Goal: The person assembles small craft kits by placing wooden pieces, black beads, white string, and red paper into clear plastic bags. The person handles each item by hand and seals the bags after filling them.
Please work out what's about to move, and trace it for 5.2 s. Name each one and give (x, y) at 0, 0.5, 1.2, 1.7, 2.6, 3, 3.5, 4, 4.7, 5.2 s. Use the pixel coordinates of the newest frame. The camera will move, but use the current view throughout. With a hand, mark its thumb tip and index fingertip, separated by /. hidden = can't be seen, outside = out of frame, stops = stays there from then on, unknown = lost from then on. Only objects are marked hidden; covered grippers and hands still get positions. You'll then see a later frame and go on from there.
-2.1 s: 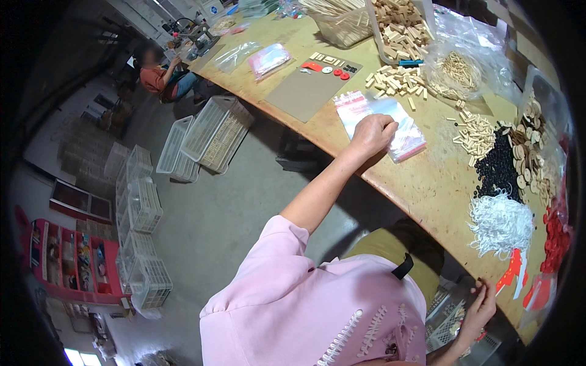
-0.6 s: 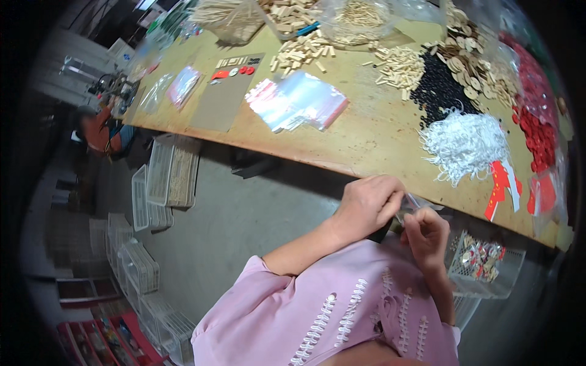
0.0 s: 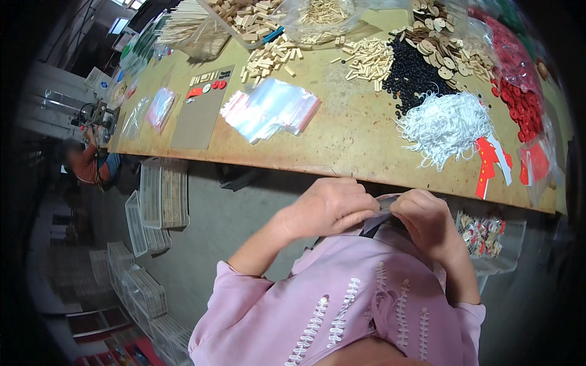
small clear zip bag: (385, 209) (380, 218) (373, 181) (388, 192) (387, 188) (395, 186) (397, 202) (399, 201) (401, 192) (396, 198)
thick wooden blocks: hidden (265, 64) (372, 179) (390, 191) (392, 189) (393, 187) hidden hidden hidden hidden
bunch of pale wooden pegs: hidden hidden hidden (349, 74) (342, 74) (397, 183) (402, 203) (407, 202) hidden hidden
pale wooden dowel: hidden hidden hidden hidden hidden hidden hidden (351, 51) (403, 176) (406, 198)
left hand: (370, 214)/(371, 208) (261, 68)/(266, 58) (363, 185)/(377, 171) (345, 75)/(351, 69) (341, 83)/(342, 68) (391, 181)/(399, 167) (358, 62)/(351, 55) (353, 48)/(354, 53) (403, 183)/(405, 173) (410, 78)/(409, 62)
right hand: (399, 218)/(394, 211) (394, 219)/(390, 212) (377, 202)/(372, 196) (397, 206)/(395, 202) (395, 205)/(398, 197) (396, 206)/(395, 198) (398, 222)/(401, 215) (404, 217)/(406, 210) (398, 209)/(399, 197) (400, 216)/(400, 206)

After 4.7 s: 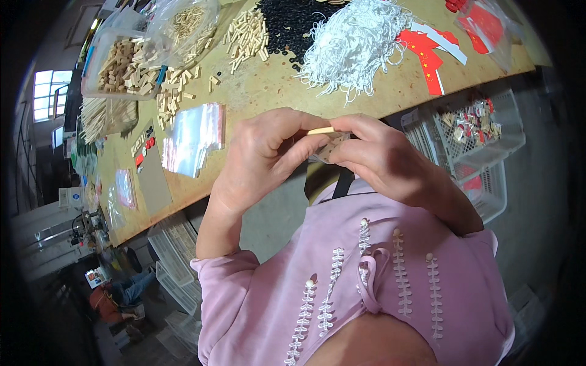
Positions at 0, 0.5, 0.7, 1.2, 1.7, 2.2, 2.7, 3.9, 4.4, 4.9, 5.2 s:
small clear zip bag: (330, 148) (334, 154) (343, 149) (343, 154) (343, 158) (343, 150) (355, 152) (353, 147) (355, 149) (355, 149) (362, 143)
pale wooden dowel: (320, 131) (346, 148) (355, 143) hidden hidden hidden hidden hidden hidden hidden hidden
small handful of black beads: hidden hidden hidden (282, 29) (277, 29) (287, 48) (329, 146) (351, 152) hidden hidden hidden
small handful of black beads: hidden hidden hidden hidden hidden hidden hidden (286, 37) (288, 38) (283, 36) (310, 65)
left hand: (324, 138)/(322, 126) (293, 24)/(285, 10) (302, 25)/(293, 10) (286, 21)/(287, 19) (251, 22)/(285, 17) (255, 34)/(301, 34) (307, 108)/(341, 135) (282, 27)/(285, 24) (272, 29)/(295, 28) (276, 27)/(283, 20) (292, 49)/(312, 46)
right hand: (340, 164)/(330, 154) (352, 168)/(342, 160) (358, 164)/(352, 156) (357, 166)/(355, 159) (359, 169)/(356, 161) (363, 163)/(360, 156) (358, 169)/(350, 158) (368, 166)/(362, 158) (368, 165)/(364, 158) (368, 167)/(363, 161) (378, 163)/(373, 154)

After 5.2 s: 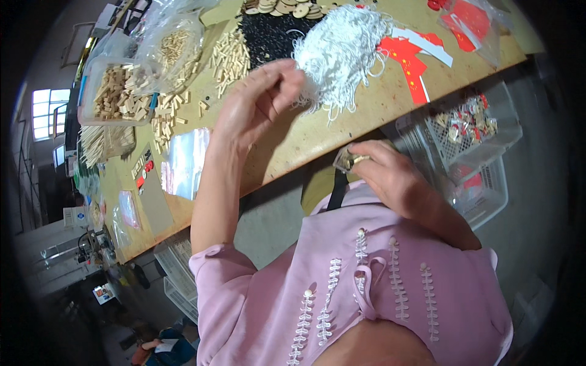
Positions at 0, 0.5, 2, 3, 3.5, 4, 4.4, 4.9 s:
small clear zip bag: (348, 159) (363, 161) (402, 128) (399, 135) (397, 134) (398, 136) stops
small handful of black beads: (291, 85) (350, 157) hidden hidden hidden hidden hidden hidden
left hand: (271, 72)/(291, 66) (321, 128)/(352, 147) (351, 8)/outside outside outside outside outside outside
right hand: (366, 177)/(359, 170) (367, 175)/(358, 165) (409, 149)/(409, 140) (408, 153)/(408, 145) (409, 152)/(408, 147) stops

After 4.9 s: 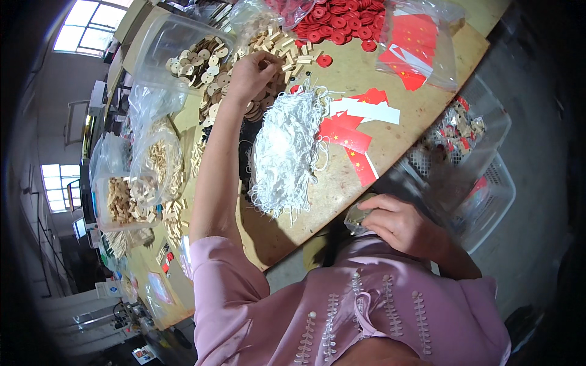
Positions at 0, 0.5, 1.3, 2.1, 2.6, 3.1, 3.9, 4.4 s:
small clear zip bag: (358, 219) (357, 218) (372, 210) (334, 242) (345, 228) (355, 209) (365, 207) (368, 212)
bunch of short wooden blocks: (280, 66) (287, 65) (352, 156) (327, 239) (338, 229) (358, 207) (368, 206) (372, 211)
left hand: (275, 67)/(276, 62) (287, 69)/(282, 65) (352, 166)/(349, 161) (279, 216)/(331, 208) (294, 203)/(360, 194) (322, 82)/(327, 71) (294, 81)/(295, 74) (323, 66)/(319, 53)
right hand: (371, 228)/(369, 225) (369, 228)/(369, 225) (384, 225)/(381, 221) (339, 254)/(336, 250) (351, 240)/(350, 236) (364, 228)/(359, 222) (373, 222)/(370, 216) (377, 227)/(374, 223)

